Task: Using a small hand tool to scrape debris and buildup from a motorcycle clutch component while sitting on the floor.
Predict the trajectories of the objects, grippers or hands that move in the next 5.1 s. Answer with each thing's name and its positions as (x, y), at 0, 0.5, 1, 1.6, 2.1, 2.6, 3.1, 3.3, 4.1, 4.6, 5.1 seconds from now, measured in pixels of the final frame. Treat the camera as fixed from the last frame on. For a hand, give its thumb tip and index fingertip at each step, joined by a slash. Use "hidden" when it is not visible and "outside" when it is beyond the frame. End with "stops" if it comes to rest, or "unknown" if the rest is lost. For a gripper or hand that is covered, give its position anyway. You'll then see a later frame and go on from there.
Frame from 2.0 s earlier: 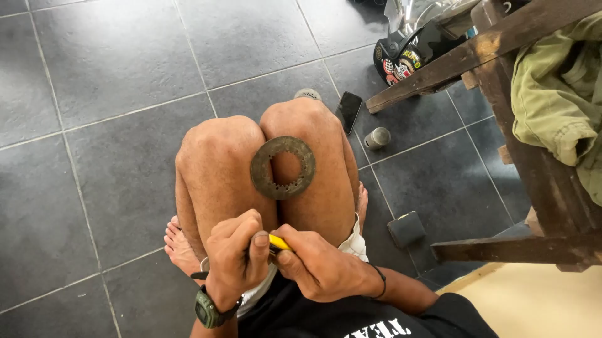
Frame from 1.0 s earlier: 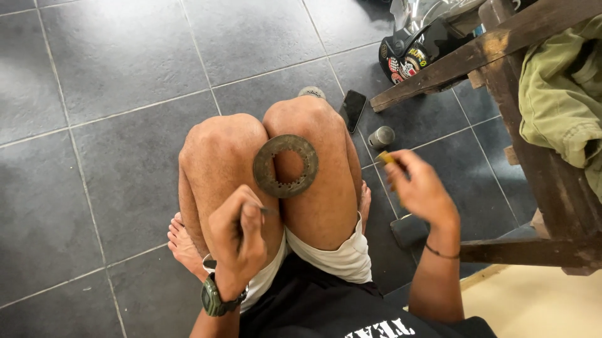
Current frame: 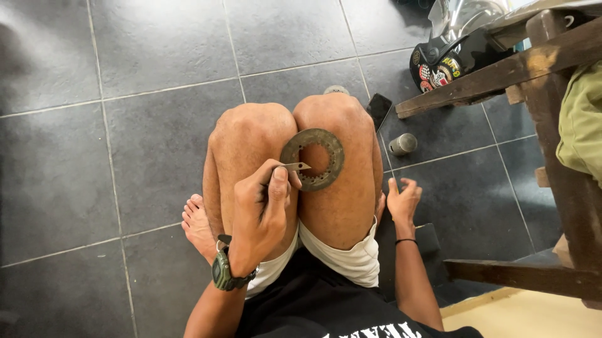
dark toothed clutch plate: (312, 160) (312, 160) (319, 190) (319, 246) (320, 246) (243, 196) (238, 197) (248, 195) (232, 139) (249, 135) (248, 150)
yellow utility knife handle: (374, 194) (288, 181) (288, 181) (288, 181) (288, 181) (288, 181) (288, 181) (288, 181) hidden hidden hidden
small metal cutter blade: (296, 166) (344, 210) (385, 155) (363, 135) (392, 137) (299, 168) (298, 188) (296, 189) (271, 142) (273, 148) (281, 163)
left hand: (275, 166)/(299, 189) (332, 196)/(330, 229) (346, 243)/(324, 216) (348, 235)/(314, 214) (334, 244)/(316, 238) (224, 163)/(223, 174) (200, 167)/(203, 184) (213, 169)/(222, 183) (200, 132)/(187, 116) (273, 170)/(203, 114) (270, 184)/(208, 133)
right hand: (392, 180)/(402, 181) (357, 233)/(343, 200) (392, 157)/(386, 153) (364, 139)/(364, 135) (398, 138)/(394, 132) (306, 170)/(315, 158) (312, 190)/(321, 172) (310, 198)/(321, 176) (281, 147)/(283, 146) (282, 152)/(284, 154) (286, 166)/(293, 170)

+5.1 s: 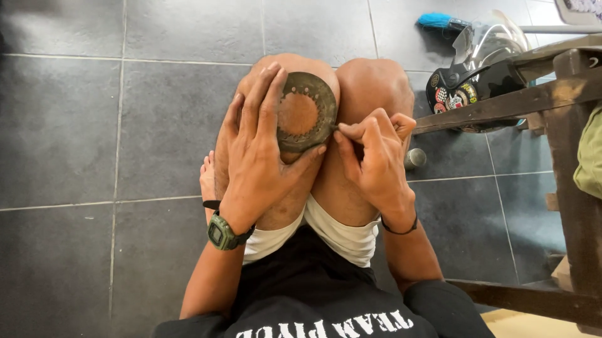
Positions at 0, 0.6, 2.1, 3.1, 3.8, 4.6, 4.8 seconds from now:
small metal cutter blade: (335, 127) (337, 124) (335, 114) stops
right hand: (340, 131)/(345, 136) (338, 127)/(345, 132) (341, 118)/(347, 125) stops

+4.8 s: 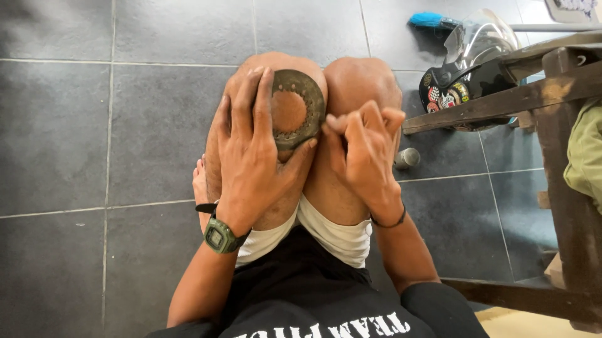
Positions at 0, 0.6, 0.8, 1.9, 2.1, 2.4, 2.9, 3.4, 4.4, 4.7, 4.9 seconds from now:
small metal cutter blade: (325, 120) (323, 113) (323, 126) (327, 114) (326, 124) (323, 124) (351, 120) (364, 113) (394, 114) (388, 110) (375, 110)
right hand: (327, 121)/(335, 131) (328, 117)/(335, 129) (329, 127)/(335, 137) (331, 117)/(338, 126) (331, 126)/(337, 136) (330, 127)/(336, 135) (350, 122)/(333, 150) (368, 116)/(374, 115) (389, 129)/(391, 112) (391, 112)/(388, 109) (377, 110)/(375, 109)

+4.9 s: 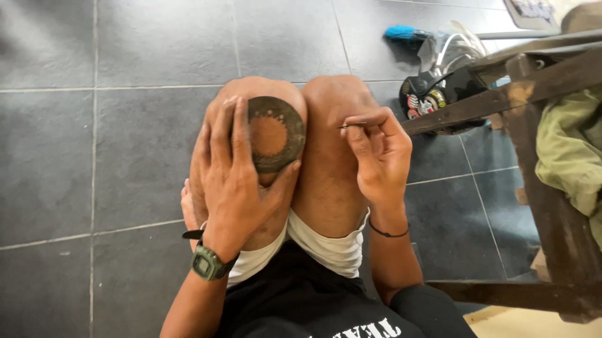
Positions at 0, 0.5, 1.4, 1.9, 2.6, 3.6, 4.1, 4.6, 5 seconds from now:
small metal cutter blade: (350, 126) (311, 130) (299, 124) (300, 129) (302, 127) (299, 143) (297, 144) (298, 147) (296, 136)
left hand: (297, 158)/(241, 101) (298, 153)/(239, 93) (293, 144)/(241, 92) (296, 147)/(242, 93) (295, 144)/(246, 91) (295, 148)/(245, 95) (293, 148)/(244, 96) (291, 153)/(241, 101) (291, 147)/(241, 98)
right hand: (352, 127)/(349, 125) (319, 134)/(317, 132) (306, 127)/(310, 129) (304, 130)/(306, 129) (306, 127)/(319, 136) (300, 147)/(312, 153) (298, 147)/(312, 155) (300, 147)/(312, 155) (299, 137)/(311, 148)

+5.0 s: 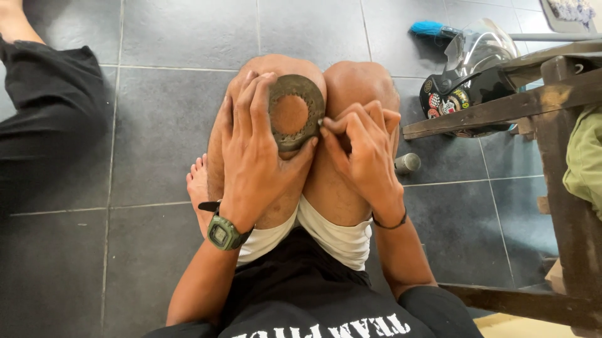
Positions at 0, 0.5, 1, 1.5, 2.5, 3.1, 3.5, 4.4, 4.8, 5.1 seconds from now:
small metal cutter blade: (321, 122) (321, 119) (323, 118) (324, 114) (324, 110) (323, 104) (322, 105) (323, 97) (324, 104) (324, 104)
right hand: (324, 123)/(334, 135) (324, 122)/(334, 135) (326, 122)/(335, 135) (326, 118)/(335, 132) (329, 113)/(336, 127) (327, 111)/(335, 122) (326, 111)/(337, 121) (328, 105)/(336, 110) (330, 108)/(342, 119) (328, 106)/(340, 112)

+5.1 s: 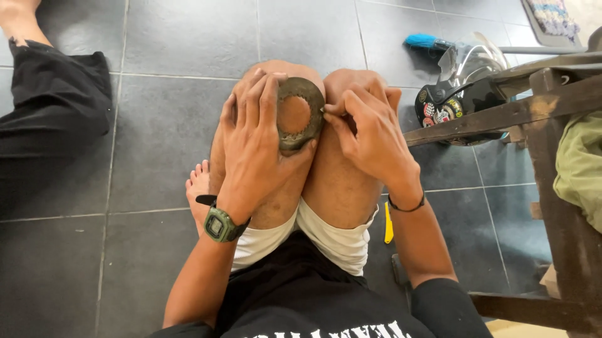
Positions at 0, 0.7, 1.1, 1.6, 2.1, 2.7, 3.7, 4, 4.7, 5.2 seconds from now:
dark toothed clutch plate: (293, 114) (292, 114) (288, 128) (323, 133) (341, 128) (341, 137) (336, 152) (332, 137) (329, 137) (333, 128)
small metal cutter blade: (324, 110) (321, 99) (381, 107) (374, 113) (389, 121) (383, 133) (386, 152) (384, 134) (367, 131) (366, 143)
left hand: (315, 138)/(277, 75) (315, 140)/(276, 76) (317, 150)/(269, 88) (346, 167)/(312, 86) (348, 166)/(337, 82) (346, 181)/(337, 86) (345, 193)/(331, 102) (344, 181)/(325, 89) (342, 181)/(327, 87) (334, 182)/(347, 67)
right hand: (328, 112)/(340, 118) (324, 101)/(337, 109) (381, 105)/(376, 104) (387, 114)/(390, 120) (401, 118)/(409, 104) (401, 126)/(398, 128) (401, 150)/(395, 149) (395, 130)/(394, 148) (376, 133)/(385, 138) (372, 148)/(380, 149)

